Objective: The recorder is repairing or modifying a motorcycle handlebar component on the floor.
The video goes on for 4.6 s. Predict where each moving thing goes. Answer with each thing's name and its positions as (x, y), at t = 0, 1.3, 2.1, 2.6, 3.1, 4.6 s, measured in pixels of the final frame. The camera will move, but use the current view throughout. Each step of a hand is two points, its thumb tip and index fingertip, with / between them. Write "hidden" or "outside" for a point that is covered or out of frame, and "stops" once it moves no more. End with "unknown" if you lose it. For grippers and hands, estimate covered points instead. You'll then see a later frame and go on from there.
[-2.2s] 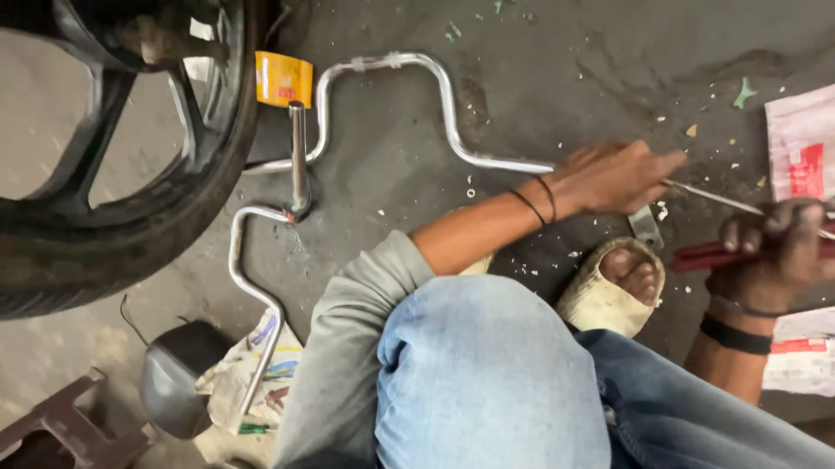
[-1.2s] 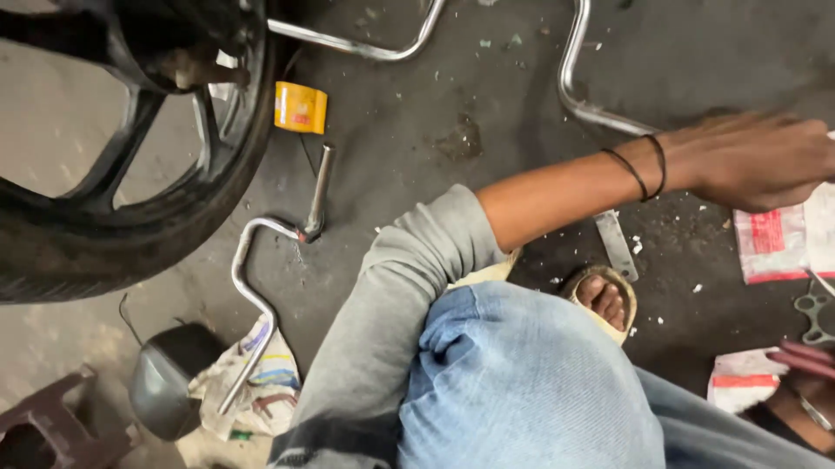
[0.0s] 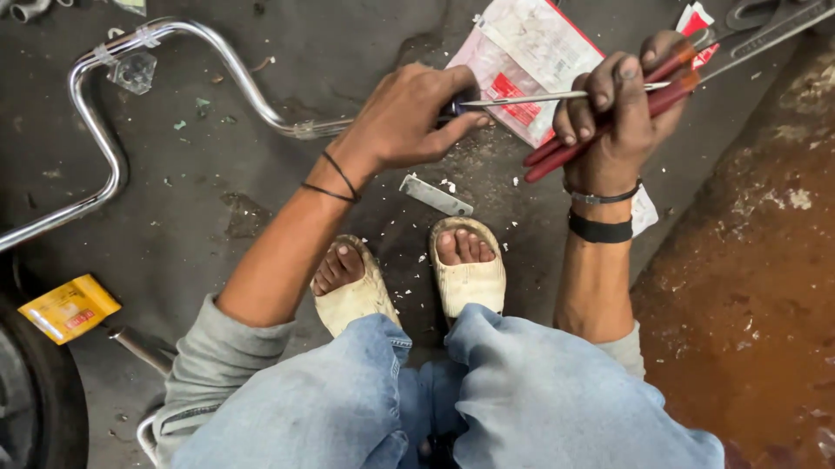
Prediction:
chrome motorcycle handlebar: (127, 43) (258, 106) (123, 39) (219, 66) (237, 93) (207, 133)
thin metal rod: (548, 98) (500, 131) (543, 111) (543, 111) (542, 113) (468, 87)
red-handled pliers: (678, 81) (530, 171) (664, 132) (661, 148) (697, 167) (735, 172)
left hand: (481, 121)/(469, 92) (473, 142)/(477, 120) (480, 124)/(460, 117) (479, 123)/(460, 118) (480, 126)/(460, 122) (416, 118)/(407, 115)
right hand: (636, 59)/(640, 72) (555, 114)/(526, 126) (611, 150)/(632, 123) (610, 159)/(631, 151) (645, 166)/(654, 167) (711, 146)/(717, 158)

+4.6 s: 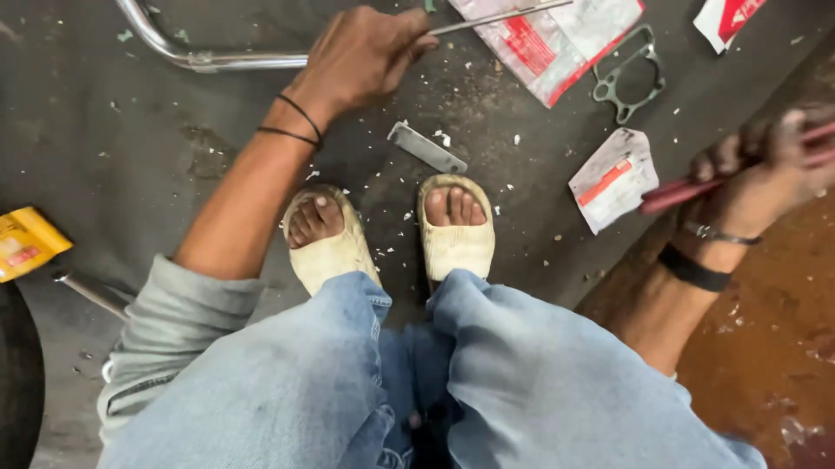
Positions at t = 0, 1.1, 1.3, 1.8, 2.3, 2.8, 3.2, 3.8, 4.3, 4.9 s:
chrome motorcycle handlebar: (163, 46) (125, 39) (136, 33) outside outside hidden hidden hidden outside outside
thin metal rod: (498, 17) (382, 83) (427, 60) (423, 165) stops
red-handled pliers: (789, 154) (562, 98) (562, 98) (577, 73) (569, 76) (555, 122) (532, 192) stops
left hand: (429, 53)/(418, 48) (386, 96)/(384, 37) (359, 100)/(348, 51) (379, 93)/(330, 67) outside unknown
right hand: (766, 120)/(769, 135) (415, 99)/(412, 71) (449, 93)/(444, 73) (555, 111)/(602, 79) (559, 101)/(594, 79) outside outside outside outside/(753, 211) (777, 211)/(731, 190)

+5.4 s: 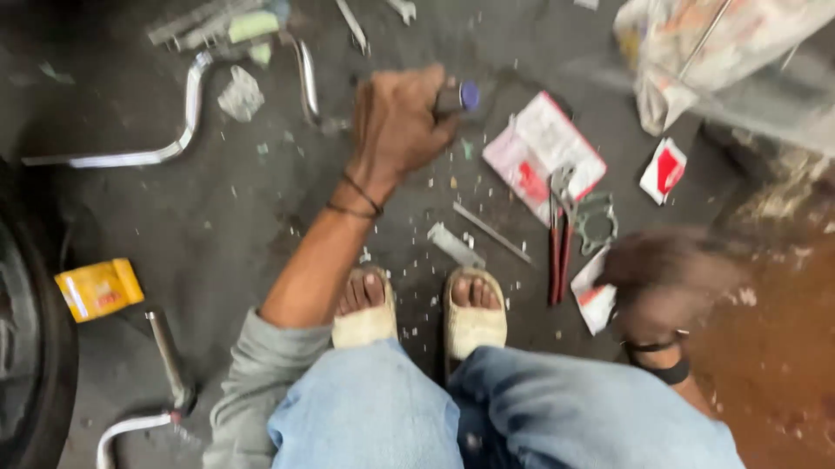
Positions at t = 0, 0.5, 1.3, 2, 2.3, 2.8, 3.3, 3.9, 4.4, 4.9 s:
chrome motorcycle handlebar: (250, 48) (250, 41) (252, 17) (262, 33) (321, 103) (322, 86) (314, 75) (309, 89) (314, 105) (307, 107)
thin metal rod: (493, 233) (493, 233) (493, 233) (493, 233) (486, 212) (500, 162) (508, 158) (493, 167) (486, 181) (481, 156)
T-handle socket wrench: (757, 120) (760, 125) (810, 231) (574, 145) (580, 128) stops
left hand: (465, 97)/(438, 90) (454, 108)/(438, 103) (455, 102)/(432, 99) (437, 103)/(421, 101) (442, 118)/(422, 123) (450, 128)/(422, 141) (450, 125)/(427, 137) (442, 152)/(436, 151) (447, 176)/(441, 164) (447, 142)/(436, 135)
right hand: (706, 264)/(676, 278) (592, 227)/(592, 247) (710, 252)/(665, 250) (560, 187)/(557, 208) (501, 225)/(509, 207) (513, 199)/(508, 180) (538, 201)/(530, 181) (522, 203)/(520, 197) (502, 210)/(518, 220) (501, 196)/(516, 211)

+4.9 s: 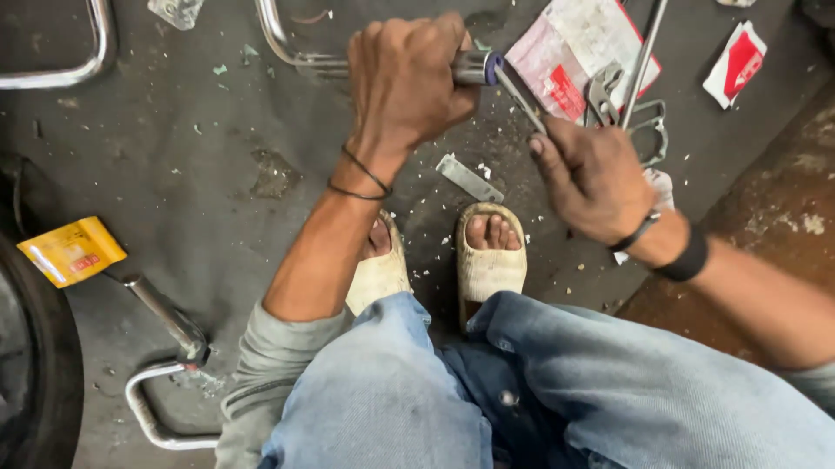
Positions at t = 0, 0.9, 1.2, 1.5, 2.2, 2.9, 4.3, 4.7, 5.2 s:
chrome motorcycle handlebar: (274, 33) outside outside outside outside outside outside (319, 40) (326, 62)
thin metal rod: (526, 107) (517, 78) (539, 101) (554, 80) (503, 104) (577, 100) (571, 90) (550, 98) (570, 91)
left hand: (468, 70)/(453, 62) (465, 60)/(449, 55) (465, 77)/(450, 63) (451, 80)/(448, 71) (439, 109)/(438, 97) (493, 88)/(489, 69) (489, 104)/(479, 79) (492, 110)/(479, 81) (489, 121)/(482, 86)
right hand: (540, 145)/(557, 163) (496, 124)/(500, 132) (532, 143)/(550, 154) (552, 108)/(585, 100) (507, 117)/(527, 110) (556, 138)/(570, 163) (548, 118)/(553, 105) (517, 114)/(533, 98) (521, 101)/(524, 106)

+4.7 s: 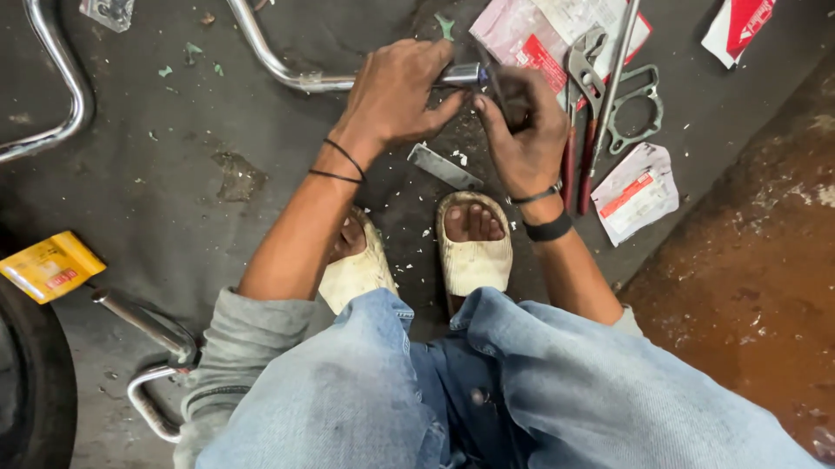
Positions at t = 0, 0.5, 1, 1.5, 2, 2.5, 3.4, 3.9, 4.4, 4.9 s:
chrome motorcycle handlebar: (254, 36) (269, 59) (275, 63) (290, 84) (343, 98) (331, 93) (287, 98) stops
thin metal rod: (497, 86) (524, 76) (558, 45) (522, 100) (496, 101) (503, 79) (552, 51) (535, 56) (513, 71) (521, 66)
left hand: (457, 95)/(438, 65) (456, 106)/(443, 70) (456, 104)/(445, 70) (461, 112)/(439, 86) (449, 108)/(441, 91) (458, 110)/(442, 88) (456, 91)/(451, 82) (460, 74)/(454, 64) (460, 73)/(457, 68) (462, 81)/(448, 74)
right hand: (482, 98)/(497, 79) (483, 83)/(488, 89) (547, 62)/(545, 58) (566, 117)/(546, 102) (546, 107)/(555, 107) (557, 90)/(565, 85) (608, 53)/(600, 40) (584, 58)/(606, 40) (550, 88)/(561, 78) (549, 74)/(526, 61)

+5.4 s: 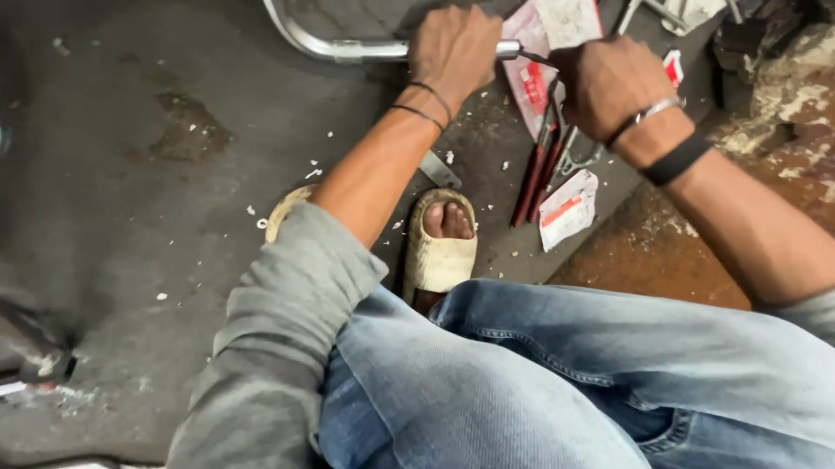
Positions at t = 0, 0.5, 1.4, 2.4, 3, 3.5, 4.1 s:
chrome motorcycle handlebar: (298, 36) (297, 43) (294, 35) outside outside outside outside
thin metal rod: (538, 59) (542, 57) (538, 47) (542, 28) (582, 53) (483, 146) (569, 127)
red-handled pliers: (544, 150) (544, 150) (544, 150) (544, 150) (544, 150) (544, 150) (574, 125)
left hand: (475, 62)/(473, 53) (477, 54)/(475, 51) (477, 39)/(478, 40) outside (468, 16)/outside (574, 25)/outside (574, 90)/(561, 43)
right hand: (579, 81)/(567, 74) (563, 63)/(556, 53) (572, 63)/(564, 55) (575, 42)/(595, 45) (585, 60)/(602, 58) (497, 138)/(501, 128) (568, 180)/(616, 156)

